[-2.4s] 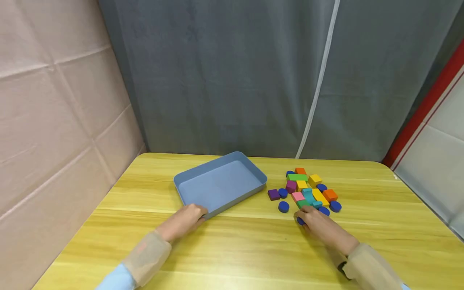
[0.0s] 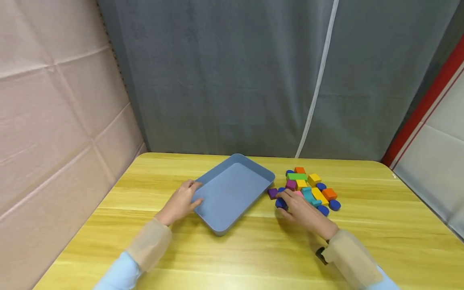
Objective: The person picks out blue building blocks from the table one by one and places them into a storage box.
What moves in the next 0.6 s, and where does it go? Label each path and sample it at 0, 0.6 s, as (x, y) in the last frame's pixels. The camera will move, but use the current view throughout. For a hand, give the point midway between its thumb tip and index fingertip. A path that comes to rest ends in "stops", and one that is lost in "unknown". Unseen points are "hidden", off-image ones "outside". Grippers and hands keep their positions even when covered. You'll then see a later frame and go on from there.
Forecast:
blue round block: (281, 203) (264, 191)
left hand: (202, 193) (189, 189)
right hand: (276, 205) (261, 193)

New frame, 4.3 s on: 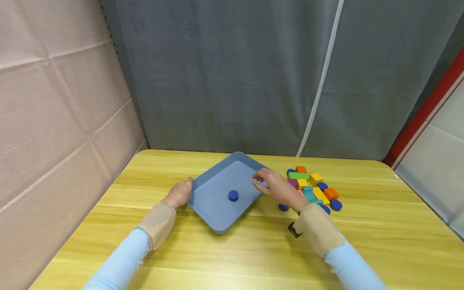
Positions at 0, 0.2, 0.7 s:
right hand: (253, 184) (266, 182) (278, 192)

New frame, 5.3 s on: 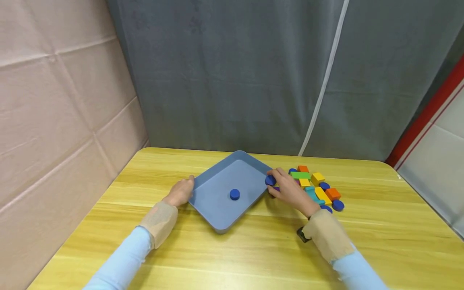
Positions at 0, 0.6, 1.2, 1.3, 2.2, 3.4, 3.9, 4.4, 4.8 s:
blue round block: (270, 180) (262, 178) (256, 179) (256, 179) (246, 182) (245, 188) stops
right hand: (267, 182) (259, 179) (254, 179) (253, 180) (244, 183) (243, 191) (243, 189) (245, 184) (252, 182)

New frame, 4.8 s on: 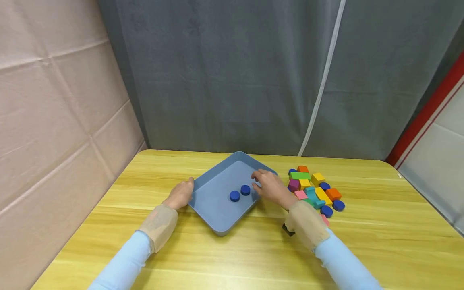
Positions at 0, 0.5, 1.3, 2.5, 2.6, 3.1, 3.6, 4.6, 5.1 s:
right hand: (252, 183) (267, 184) (287, 184) (330, 185) (332, 186) (340, 199) (340, 202) (339, 212) (342, 211)

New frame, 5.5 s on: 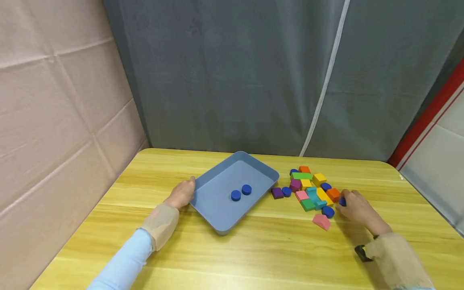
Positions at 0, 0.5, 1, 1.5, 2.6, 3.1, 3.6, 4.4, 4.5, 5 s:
blue round block: (342, 201) (333, 196) (316, 189) (298, 184) (265, 177) (252, 179) (238, 183) (223, 189) (221, 190) (219, 197)
right hand: (342, 205) (331, 200) (313, 193) (295, 186) (262, 179) (248, 181) (234, 184) (220, 190) (218, 191) (216, 198)

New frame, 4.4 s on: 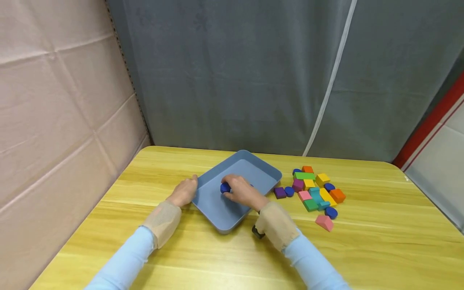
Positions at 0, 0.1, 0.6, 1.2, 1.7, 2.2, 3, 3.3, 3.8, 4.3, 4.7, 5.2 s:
blue round block: (225, 188) (223, 189) (221, 196) stops
right hand: (222, 189) (220, 190) (218, 198) (217, 198) (216, 197) (224, 194) (259, 192) (272, 193) (293, 197) (310, 204) (323, 208) (330, 211)

